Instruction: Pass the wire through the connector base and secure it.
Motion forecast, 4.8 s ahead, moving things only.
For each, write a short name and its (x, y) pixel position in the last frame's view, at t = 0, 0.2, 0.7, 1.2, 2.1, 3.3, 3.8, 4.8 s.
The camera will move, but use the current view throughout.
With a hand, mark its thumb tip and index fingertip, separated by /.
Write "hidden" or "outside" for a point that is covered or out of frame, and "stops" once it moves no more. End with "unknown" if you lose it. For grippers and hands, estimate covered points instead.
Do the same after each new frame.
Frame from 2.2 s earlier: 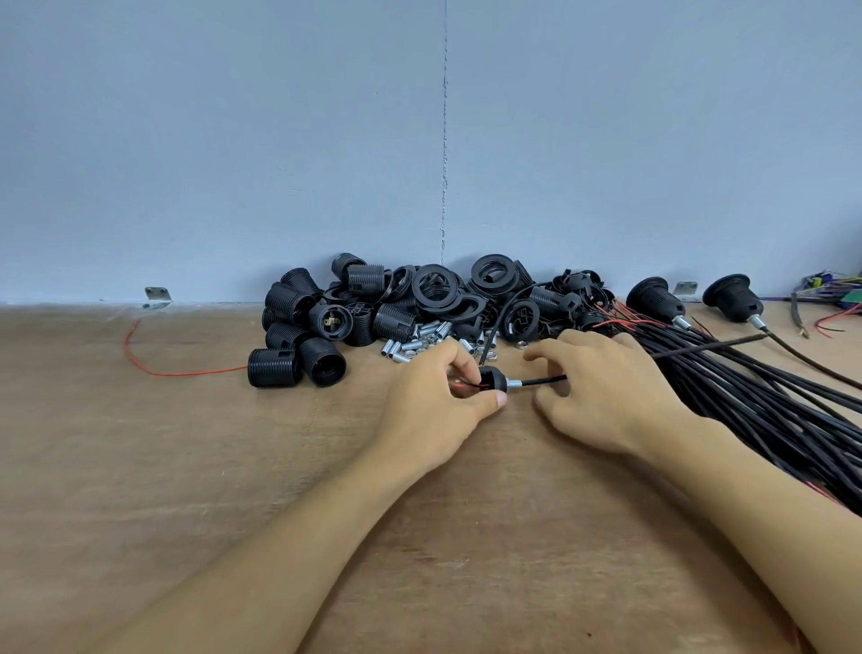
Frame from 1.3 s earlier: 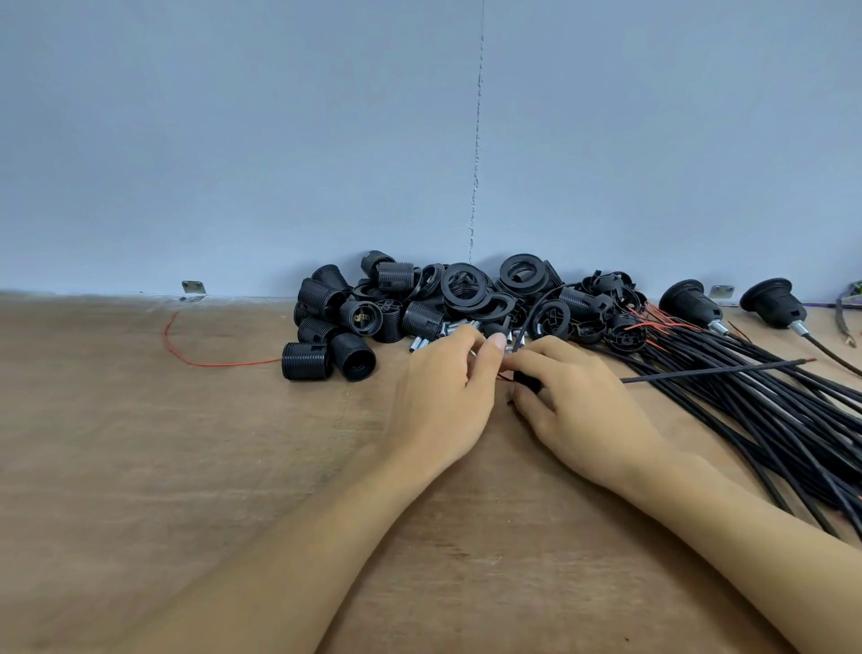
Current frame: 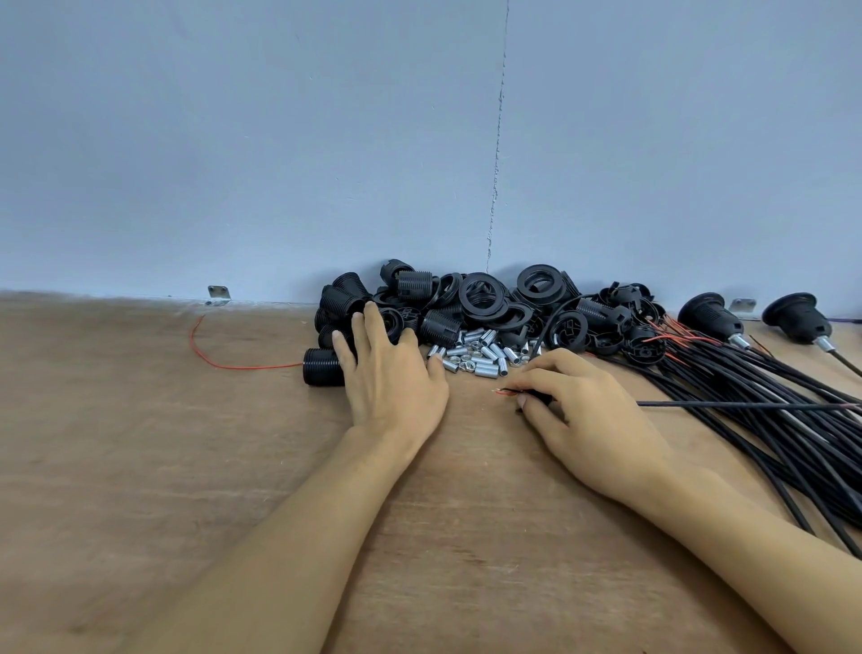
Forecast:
black connector base cap with metal stem: (539, 398) (539, 398) (557, 390) (590, 379) (580, 416) (595, 420) (591, 422) hidden
black cable with red and black wires: (694, 405) (694, 405) (718, 408) (764, 413) (759, 422) (765, 428) (761, 429) (758, 431)
black threaded connector housing: (388, 322) (390, 321) (442, 313) (530, 368) (519, 386) (526, 386) (530, 388) (529, 397)
left hand: (431, 348)/(407, 330) (433, 350)/(411, 324) (451, 353)/(463, 344) (529, 384)/(506, 350) (511, 403)/(519, 368) (513, 401)/(532, 368) (502, 406)/(538, 369) (518, 419)/(545, 367)
right hand: (521, 396)/(501, 386) (522, 395)/(501, 385) (541, 388)/(524, 375) (563, 369)/(554, 370) (547, 369)/(564, 399) (549, 382)/(562, 398) (548, 391)/(564, 404) (553, 379)/(575, 404)

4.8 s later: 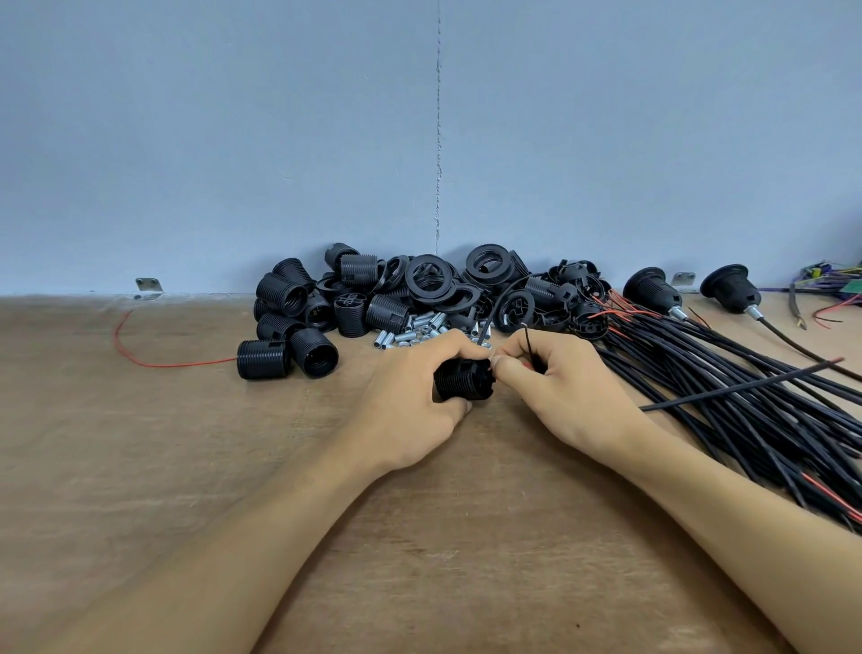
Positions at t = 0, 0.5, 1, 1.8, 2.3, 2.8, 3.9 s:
black cable with red and black wires: (687, 399) (682, 403) (690, 404) (685, 407) (704, 403) (713, 426) (706, 433)
black threaded connector housing: (463, 379) (461, 377) (460, 374) (463, 379) (450, 366) (453, 370) (454, 375)
left hand: (465, 402)/(487, 348) (471, 403)/(487, 349) (469, 398)/(470, 351) (476, 404)/(479, 357) (454, 392)/(465, 344) (452, 398)/(469, 350) (461, 400)/(476, 353)
right hand: (497, 359)/(518, 383) (495, 364)/(508, 383) (494, 356)/(499, 369) (498, 361)/(504, 378) (491, 357)/(486, 362) (488, 377)/(495, 388) (492, 375)/(498, 387)

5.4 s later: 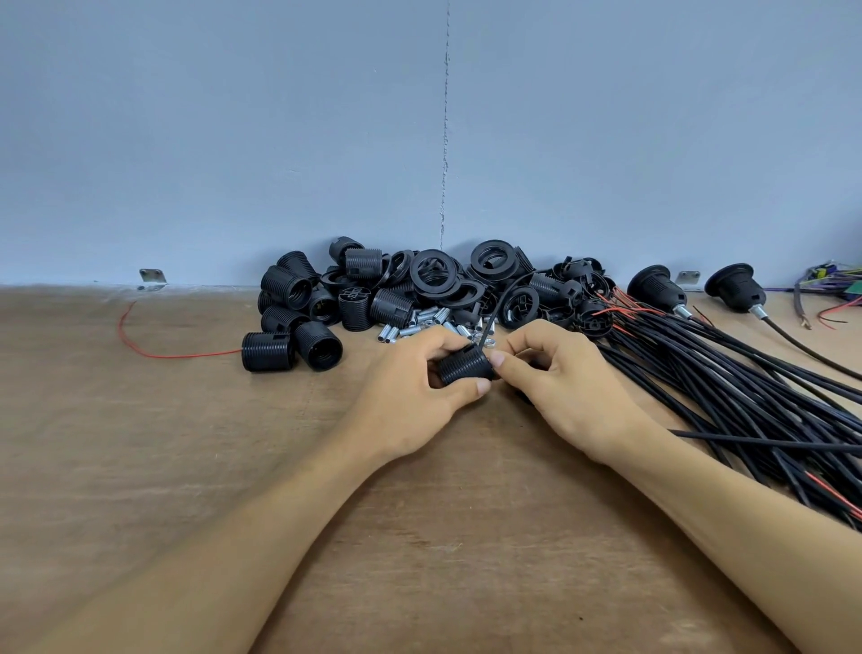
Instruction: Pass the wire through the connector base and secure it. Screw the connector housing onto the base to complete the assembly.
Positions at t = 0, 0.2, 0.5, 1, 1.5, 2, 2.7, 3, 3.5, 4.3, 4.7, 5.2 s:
black connector base cap with metal stem: hidden (531, 393) (542, 368) (532, 366) (507, 358) (496, 358) (488, 355) (487, 351) (498, 351) (530, 349) hidden hidden
black cable with red and black wires: (703, 436) (713, 439) (810, 455) (649, 408) (545, 379) (741, 452) (713, 455) (703, 456) (732, 462) hidden hidden hidden
black threaded connector housing: (465, 365) (462, 365) (456, 361) (460, 347) (464, 349) (466, 351) (458, 346) (456, 344) (468, 350) (502, 348) (517, 351) (517, 351)
black plastic ring: (519, 306) (519, 306) (519, 306) (519, 306) (519, 306) (519, 306) (519, 306) (519, 306) (519, 306) (519, 306) (516, 301) (498, 299)
left hand: (485, 383)/(479, 351) (481, 383)/(477, 348) (474, 378)/(470, 331) (478, 355)/(468, 330) (470, 337)/(453, 330) (471, 338)/(458, 333) (459, 322)/(475, 352) (455, 321)/(477, 350) (476, 317)/(479, 356) (489, 367)/(486, 338) (497, 369)/(500, 351) (472, 322)/(466, 309)
right hand: (491, 354)/(497, 362) (491, 353)/(497, 363) (499, 388)/(511, 362) (494, 389)/(492, 319) (493, 381)/(499, 323) (484, 381)/(487, 343) (475, 369)/(485, 337) (473, 367)/(487, 334) (486, 357)/(490, 330) (514, 327)/(518, 308) (513, 314)/(522, 345) (525, 307)/(515, 290)

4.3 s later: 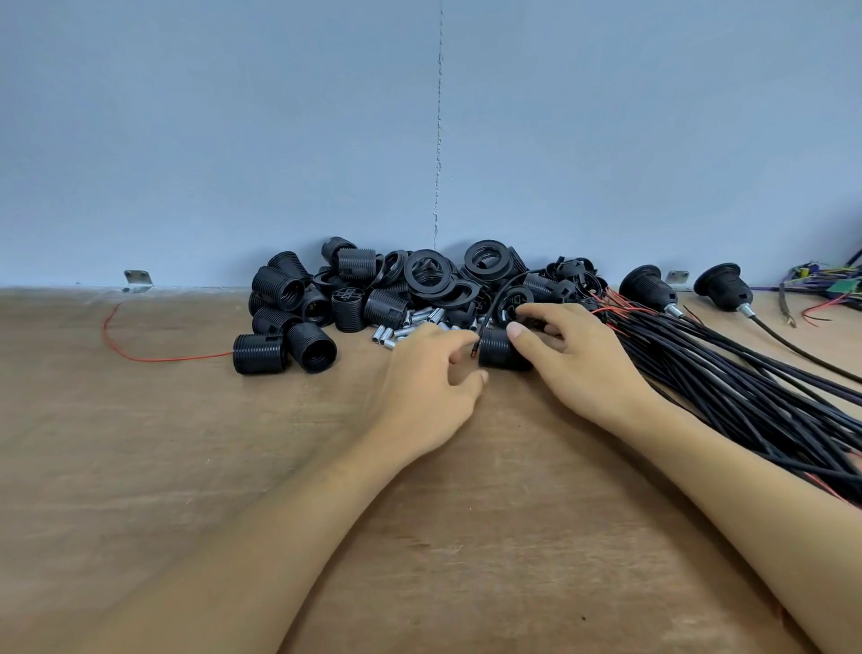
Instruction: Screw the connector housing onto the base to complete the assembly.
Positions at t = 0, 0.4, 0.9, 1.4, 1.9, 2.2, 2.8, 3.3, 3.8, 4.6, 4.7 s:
black connector base cap with metal stem: (525, 349) hidden hidden hidden (522, 348) (511, 343) (507, 349) (512, 350) (515, 343) stops
black threaded connector housing: (500, 348) (515, 352) (515, 352) (515, 352) (494, 343) (484, 338) (476, 347) (483, 349) (485, 343) stops
black plastic ring: (513, 305) (512, 301) (495, 300) (457, 347) (441, 343) (450, 343) (445, 345) (457, 343) (459, 336) (466, 340) (468, 341)
left hand: (485, 367)/(482, 338) (494, 370)/(497, 351) (469, 322)/(462, 310) (456, 331)/(460, 323) (426, 355)/(454, 338) (439, 341)/(443, 329) (445, 316)/(461, 318) (459, 338)/(462, 310) (458, 342)/(461, 311) (463, 340)/(468, 320) (463, 347)/(463, 330)
right hand: (510, 327)/(513, 308) (509, 315)/(517, 345) (522, 307)/(511, 290) (497, 353)/(483, 341) (509, 362)/(506, 320) (503, 354)/(496, 315) (500, 360)/(487, 319) (503, 357)/(490, 321) (508, 345)/(492, 317) stops

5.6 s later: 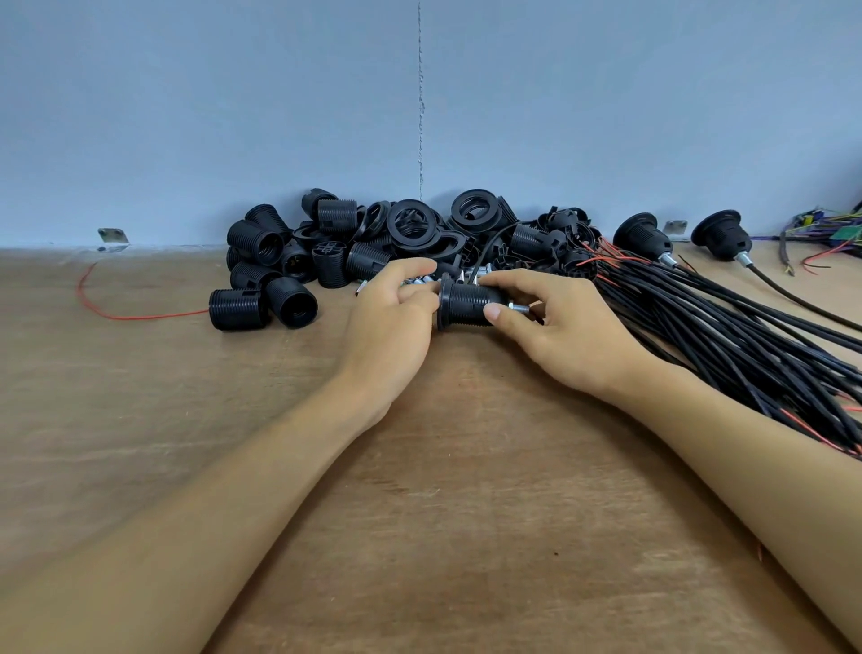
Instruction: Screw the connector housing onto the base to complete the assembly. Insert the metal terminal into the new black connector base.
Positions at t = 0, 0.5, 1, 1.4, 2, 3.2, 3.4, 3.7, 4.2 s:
black connector base cap with metal stem: (497, 305) (513, 282) (506, 292) (503, 292) (508, 284) (529, 250) (552, 200) (607, 115) (696, 195)
black threaded connector housing: (467, 303) (485, 274) (476, 288) (472, 290) (478, 280) (498, 244) (516, 195) (572, 119) (676, 189)
black plastic ring: (444, 302) (463, 266) (456, 286) (450, 288) (458, 279) (480, 241) (498, 192) (552, 121) (666, 186)
left hand: (425, 300)/(439, 263) (445, 279)/(459, 282) (429, 249)/(439, 255) (425, 255)/(440, 274) (418, 246)/(445, 271) (419, 256)/(456, 282) (425, 257)/(462, 291) (426, 255)/(464, 293) (459, 298)/(468, 314)
right hand: (491, 305)/(478, 278) (508, 278)/(496, 259) (501, 292)/(487, 270) (496, 295)/(483, 273) (504, 288)/(490, 266) (519, 254)/(516, 224) (530, 208)/(529, 176) (586, 131)/(584, 101) (685, 204)/(700, 193)

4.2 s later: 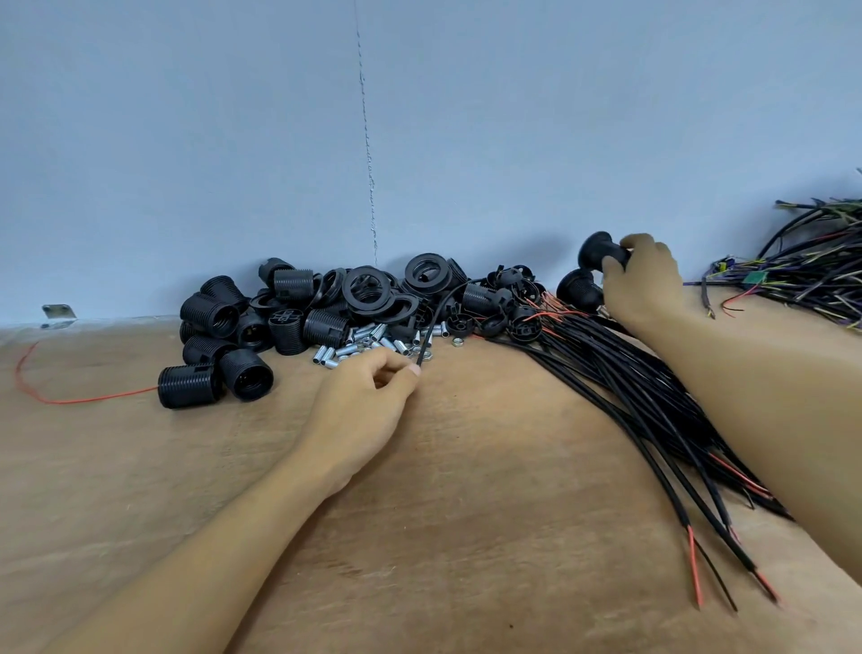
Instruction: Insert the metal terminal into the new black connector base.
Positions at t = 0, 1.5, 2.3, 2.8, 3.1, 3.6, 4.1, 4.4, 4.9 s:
black connector base cap with metal stem: (618, 258) (623, 297) stops
black threaded connector housing: (601, 252) (614, 288) stops
black plastic ring: (593, 249) (607, 278) stops
small threaded metal tube: hidden hidden hidden (417, 344) (439, 316) (431, 349) (426, 352) (434, 361) (428, 370)
left hand: (413, 362)/(422, 377) (405, 379)/(418, 377) (353, 375)/(371, 348) (359, 375)/(370, 350) (364, 375)/(374, 352) (365, 367)/(370, 352) (364, 361)/(374, 352) (382, 363)/(398, 360) (410, 382)/(427, 384)
right hand: (613, 261)/(626, 250) (409, 323)/(407, 296) (400, 351)/(405, 345) (415, 333)/(413, 338) (450, 308)/(439, 307) (439, 335)/(427, 336) (428, 343)/(420, 341) (436, 349)/(422, 345) (427, 379)/(416, 367)

